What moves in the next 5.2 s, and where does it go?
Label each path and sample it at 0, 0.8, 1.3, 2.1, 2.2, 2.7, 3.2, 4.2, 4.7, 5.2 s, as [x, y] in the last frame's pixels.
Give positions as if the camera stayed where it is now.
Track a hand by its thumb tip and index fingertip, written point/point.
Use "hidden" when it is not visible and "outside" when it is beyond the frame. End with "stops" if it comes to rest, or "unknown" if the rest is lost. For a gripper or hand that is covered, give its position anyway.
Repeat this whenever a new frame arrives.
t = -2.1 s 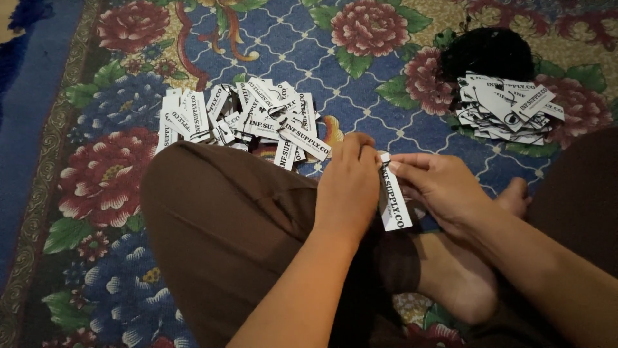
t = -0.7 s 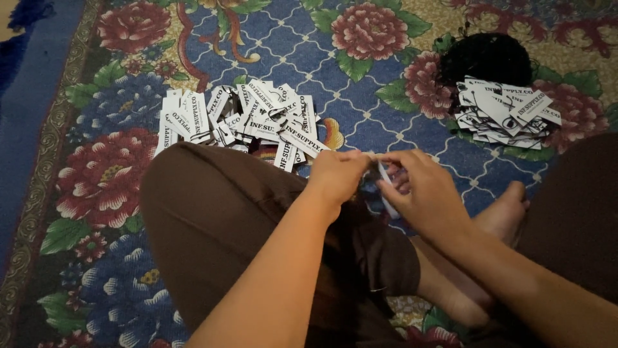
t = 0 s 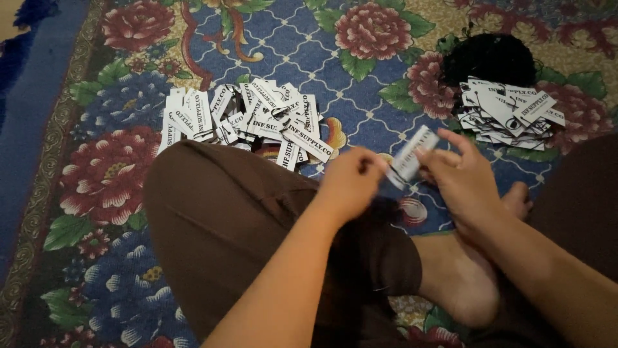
white printed hang tag: [411, 157] [284, 99] [285, 94] stops
white printed hang tag: [535, 107] [535, 107] [535, 107] [529, 100] [529, 91] [385, 138] [372, 136] [385, 156] [393, 189] [400, 163]
left hand: [375, 168]/[383, 171] [252, 116]/[261, 129] [286, 117]/[273, 126] [291, 123]/[278, 120] [295, 122]/[280, 117] [366, 138]/[345, 116] [363, 139]/[358, 131] [387, 165]/[381, 142] [381, 184]/[396, 179] [385, 174]/[395, 150]
right hand: [418, 150]/[441, 133] [407, 176]/[418, 147] [422, 161]/[430, 139] [494, 136]/[503, 142] [503, 127]/[520, 118] [414, 146]/[418, 116] [407, 145]/[406, 139] [408, 157]/[406, 166] [400, 182]/[402, 182] [420, 166]/[406, 169]

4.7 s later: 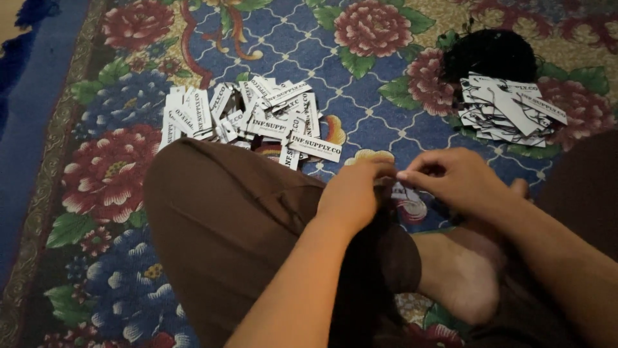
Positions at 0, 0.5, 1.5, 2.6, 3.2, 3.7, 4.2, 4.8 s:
white printed hang tag: [400, 189] [407, 164] [409, 167] [392, 169] [393, 173] [394, 186] [391, 190] [401, 189]
left hand: [388, 184]/[403, 179] [392, 174]/[402, 150] [399, 171]/[406, 148] [392, 159]/[388, 139] [407, 168]/[406, 148] [389, 163]/[393, 158] [373, 149]/[372, 142] [388, 156]/[377, 171]
right hand: [407, 182]/[409, 182] [427, 166]/[413, 169] [436, 156]/[424, 160] [412, 158]/[410, 147] [411, 154]/[412, 147] [403, 159]/[398, 156] [395, 166]/[389, 163] [391, 163]/[395, 170]

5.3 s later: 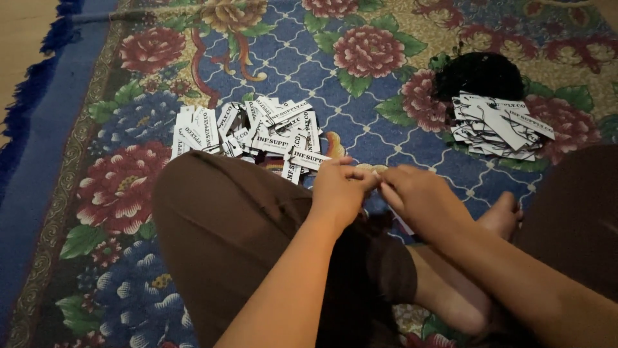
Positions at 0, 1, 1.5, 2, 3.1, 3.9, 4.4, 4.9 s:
white printed hang tag: [397, 211] [398, 157] [293, 108] stops
white printed hang tag: [504, 129] [504, 129] [504, 129] [504, 129] [476, 91] [411, 161] [425, 163] [419, 175]
left hand: [382, 175]/[368, 171] [376, 178]/[371, 185] [330, 145]/[309, 147] [372, 166]/[366, 151] [379, 172]/[372, 156] [388, 158]/[390, 163] [382, 153]/[388, 146] [381, 156]/[385, 154]
right hand: [381, 182]/[384, 185] [414, 154]/[422, 151] [418, 158]/[422, 152] [420, 167]/[423, 159] [495, 107]/[493, 94] [415, 158]/[417, 153] [431, 165]/[428, 160] [427, 173]/[422, 161]

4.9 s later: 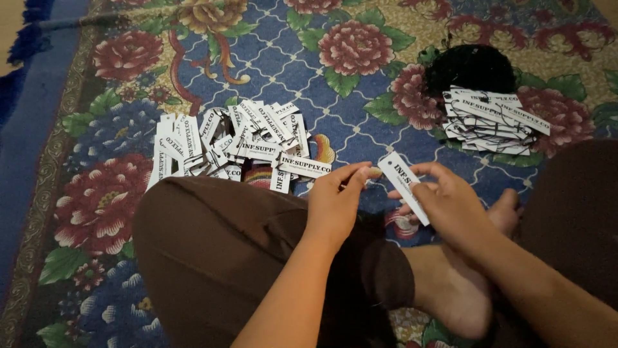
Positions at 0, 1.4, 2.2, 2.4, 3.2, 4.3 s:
white printed hang tag: [407, 188] [399, 193] [392, 183] [395, 178] [385, 175] [384, 181]
left hand: [367, 171]/[371, 167] [366, 183]/[356, 183] [382, 182]/[378, 180] [375, 174]/[373, 173] [371, 171]/[364, 170] [360, 169]/[362, 166]
right hand: [414, 186]/[409, 172] [403, 192]/[393, 178] [380, 207]/[379, 184] [380, 195]/[382, 188] [382, 181]/[374, 181] [392, 188]/[383, 165]

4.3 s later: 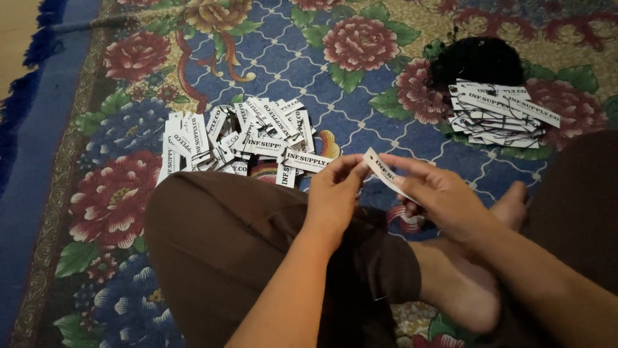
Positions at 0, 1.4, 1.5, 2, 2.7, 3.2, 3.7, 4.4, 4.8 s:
white printed hang tag: [390, 177] [403, 205] [399, 205] [393, 205] [342, 167] [394, 195] [406, 223] [361, 176] [374, 178]
left hand: [366, 165]/[368, 163] [380, 175]/[376, 169] [382, 176]/[379, 170] [389, 178]/[375, 176] [334, 156]/[336, 145] [392, 182]/[399, 174] [420, 222]/[419, 206] [355, 173]/[356, 156] [369, 169]/[375, 148]
right hand: [399, 184]/[389, 161] [387, 183]/[391, 167] [388, 183]/[391, 172] [394, 174]/[395, 170] [465, 155]/[454, 158] [435, 139]/[426, 148] [400, 112]/[394, 112] [449, 142]/[435, 152] [426, 180]/[420, 194]

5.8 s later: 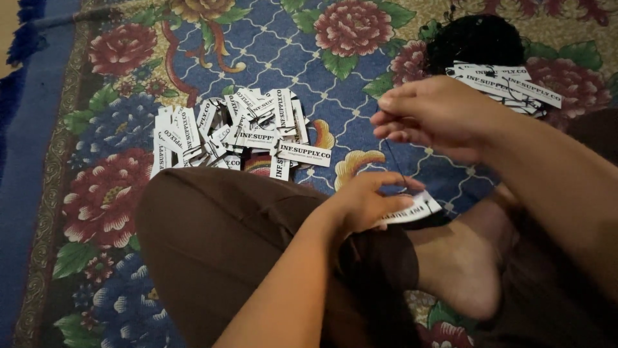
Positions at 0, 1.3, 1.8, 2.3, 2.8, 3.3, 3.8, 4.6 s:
white printed hang tag: [406, 210] [405, 202] [411, 218] [367, 166] [402, 200] [408, 201] [396, 189] [399, 183]
left hand: [411, 205]/[418, 187] [407, 194]/[405, 185] [418, 214]/[415, 205] [359, 158]/[360, 157] [401, 189]/[405, 184] [404, 193]/[398, 195] [391, 178]/[392, 172] [389, 179]/[391, 172]
right hand: [385, 99]/[381, 105] [386, 134]/[385, 137] [397, 164]/[391, 163] [417, 145]/[407, 148] [421, 183]/[405, 190] [418, 177]/[406, 181] [408, 171]/[395, 160] [408, 174]/[393, 155]

